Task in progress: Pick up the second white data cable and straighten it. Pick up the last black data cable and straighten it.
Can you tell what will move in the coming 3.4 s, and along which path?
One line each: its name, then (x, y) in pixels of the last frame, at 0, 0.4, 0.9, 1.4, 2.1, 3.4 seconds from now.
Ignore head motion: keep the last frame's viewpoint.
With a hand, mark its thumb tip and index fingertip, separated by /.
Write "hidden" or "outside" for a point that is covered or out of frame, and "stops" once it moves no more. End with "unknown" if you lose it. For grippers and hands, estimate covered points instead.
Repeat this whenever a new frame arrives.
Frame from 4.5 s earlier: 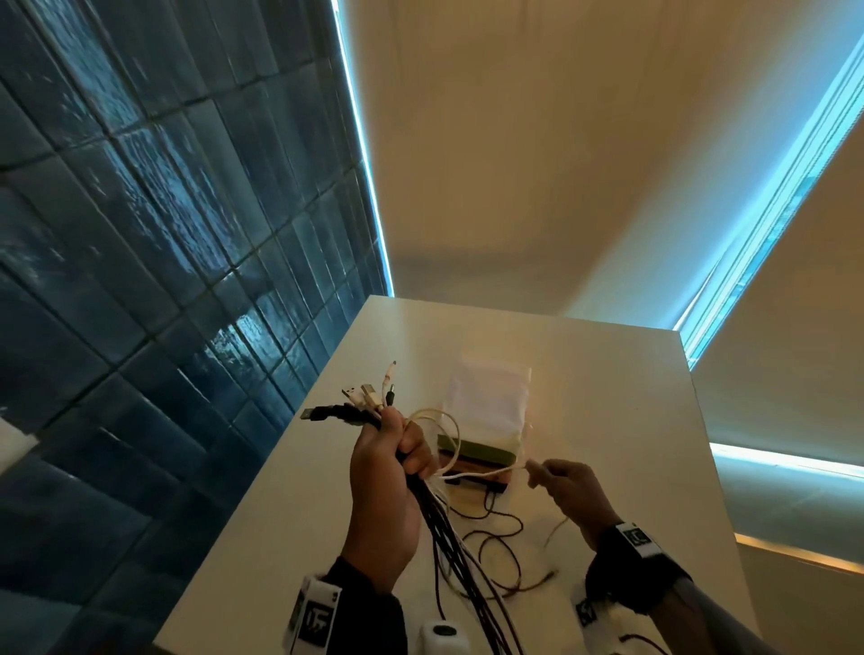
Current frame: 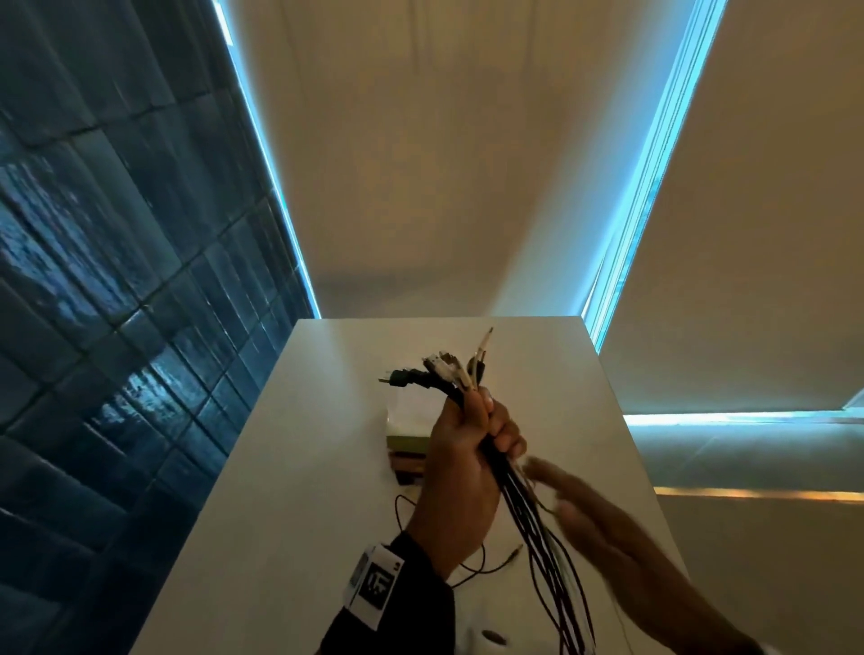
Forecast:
bundle of black and white data cables: (497, 462) (499, 473) hidden hidden (433, 485) (437, 470)
black data cable: (475, 567) (475, 567) (475, 567) (475, 567) (462, 466) (461, 452)
left hand: (478, 388)/(488, 410) (466, 370)/(473, 394) unknown
right hand: (571, 490)/(533, 457) (539, 492)/(540, 547) unknown

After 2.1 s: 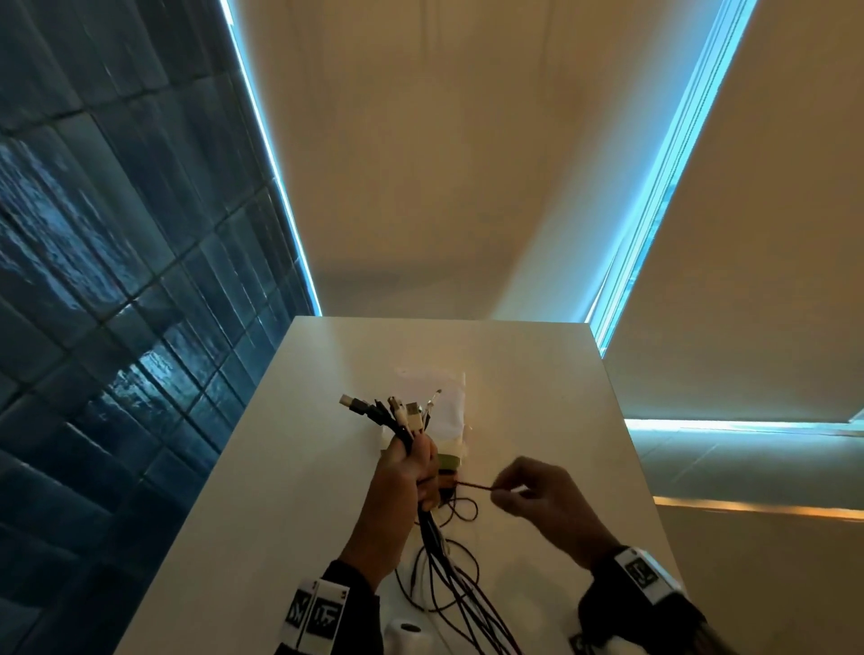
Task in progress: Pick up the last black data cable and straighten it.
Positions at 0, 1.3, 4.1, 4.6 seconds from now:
bundle of black and white data cables: (427, 519) (431, 501) (568, 401) (479, 309)
left hand: (422, 435)/(427, 459) (431, 426)/(440, 436) (572, 253)/(575, 289) (451, 183)/(455, 197)
right hand: (496, 502)/(500, 498) (446, 453)/(448, 453) (609, 538)/(631, 575) unknown

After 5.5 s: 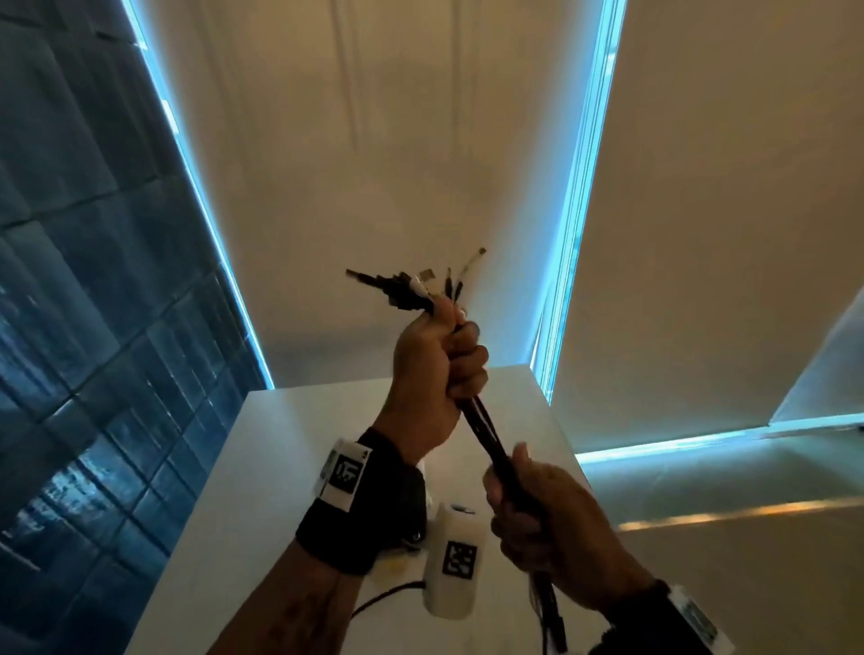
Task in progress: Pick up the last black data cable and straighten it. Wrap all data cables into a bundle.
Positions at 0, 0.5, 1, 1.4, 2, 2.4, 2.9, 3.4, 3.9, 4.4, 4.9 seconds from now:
bundle of black and white data cables: (475, 416) (410, 367) (461, 436) (449, 430) (461, 513) (505, 471) (472, 462) (468, 464) (435, 447) (422, 448) (441, 441)
left hand: (448, 297)/(456, 325) (374, 263)/(380, 279) (457, 317)/(463, 349) (445, 342)/(465, 372) (450, 412)/(458, 442) (544, 475)/(541, 483) (492, 476)/(482, 491) (470, 426)/(463, 485) (462, 427)/(489, 451) (415, 380)/(420, 430) (443, 374)/(449, 410)

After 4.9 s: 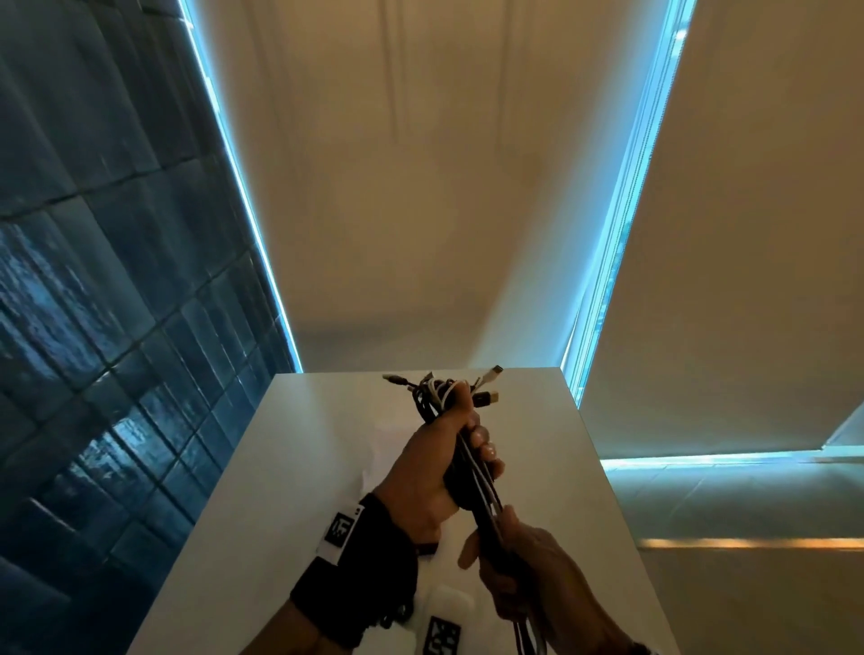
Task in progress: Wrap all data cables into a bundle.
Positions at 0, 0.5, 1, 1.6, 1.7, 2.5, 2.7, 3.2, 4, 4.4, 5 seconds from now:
bundle of black and white data cables: (462, 459) (438, 486) (499, 517) (494, 529) (489, 528) (462, 496) (447, 468) (411, 441) (432, 406) (397, 409) (419, 483)
left hand: (469, 386)/(473, 427) (475, 418)/(440, 459) (557, 518)/(547, 513) (532, 552)/(543, 519) (529, 543)/(526, 545) (456, 435)/(486, 490) (470, 437)/(500, 460) (420, 386)/(425, 420) (465, 369)/(466, 390) (404, 349)/(402, 390) (463, 458)/(423, 484)
right hand: (494, 500)/(467, 561) (563, 533)/(591, 601) (533, 433)/(560, 477) (521, 459)/(536, 464) (528, 457)/(548, 474) (473, 462)/(464, 470) (452, 509)/(452, 493) (483, 547)/(488, 538) (416, 516)/(423, 545) (436, 541)/(450, 586) (535, 495)/(550, 518)

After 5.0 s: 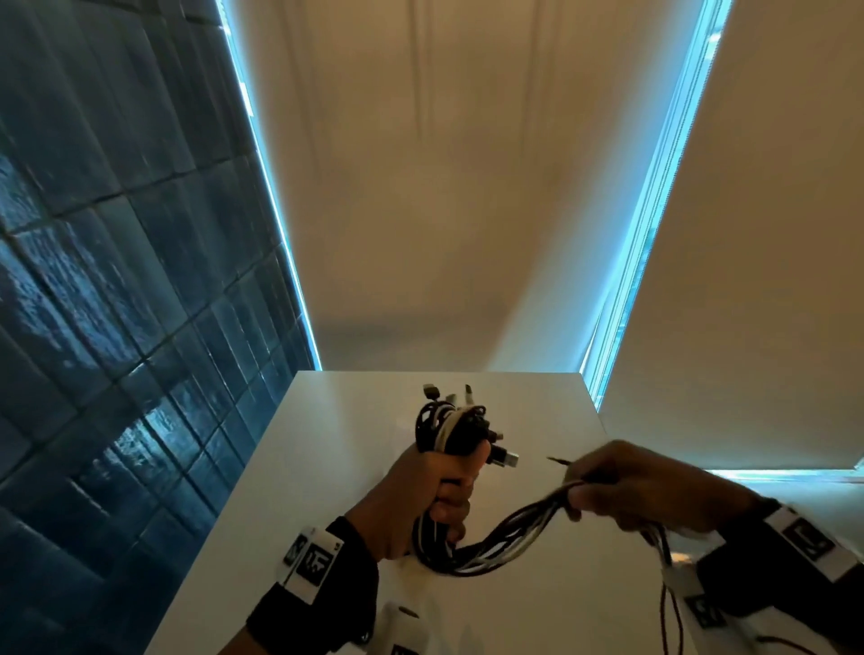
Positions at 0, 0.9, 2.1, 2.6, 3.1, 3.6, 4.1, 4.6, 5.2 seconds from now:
bundle of black and white data cables: (448, 479) (490, 523) (449, 533) (465, 523) (454, 484) (443, 495) (432, 438) (450, 436) (436, 421)
left hand: (492, 457)/(452, 481) (529, 531)/(522, 515) (503, 541)/(478, 557) (483, 462)/(481, 513) (478, 461)/(509, 466) (466, 465)/(469, 476) (455, 412)/(437, 425) (486, 422)/(460, 420) (471, 409)/(452, 416)
right hand: (565, 496)/(578, 521) (530, 483)/(532, 489) (562, 552)/(585, 557) (522, 433)/(504, 461) (458, 497)/(456, 467) (479, 541)/(475, 526) (495, 522)/(470, 556) (492, 491)/(455, 502) (472, 510)/(454, 530)

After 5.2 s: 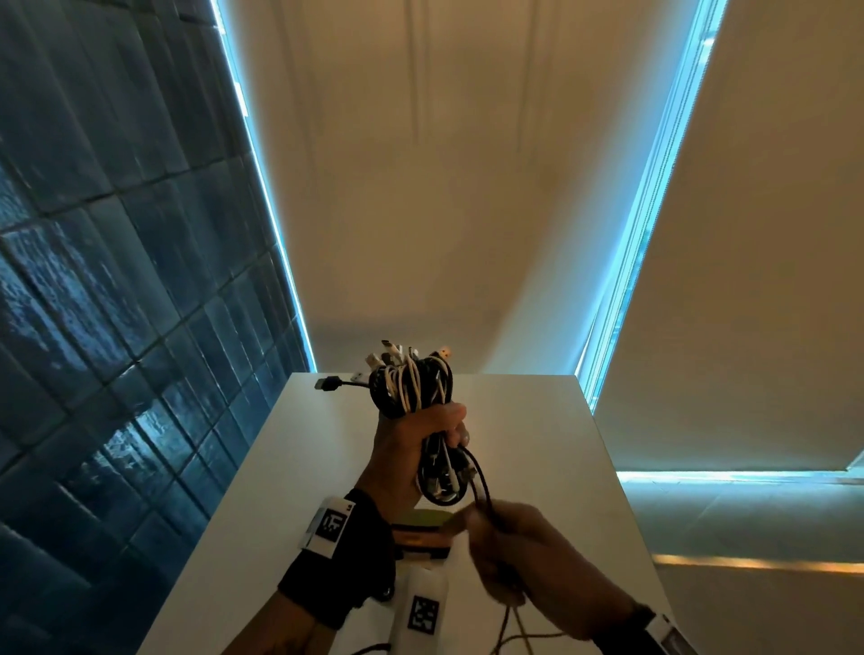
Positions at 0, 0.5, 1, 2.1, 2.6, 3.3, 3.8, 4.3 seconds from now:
bundle of black and white data cables: (429, 425) (433, 426) (469, 525) (433, 553) (469, 546) (446, 502) (417, 450) (413, 447)
left hand: (464, 414)/(445, 421) (466, 404)/(449, 422) (515, 523)/(505, 525) (475, 570)/(494, 530) (520, 533)/(500, 531) (475, 464)/(472, 480) (439, 431)/(428, 436) (447, 427)/(431, 419)
right hand: (464, 516)/(446, 536) (451, 515)/(452, 574) (506, 560)/(512, 567) (558, 479)/(582, 500) (485, 424)/(476, 442) (464, 510)/(452, 505) (475, 581)/(494, 588) (472, 530)/(456, 576)

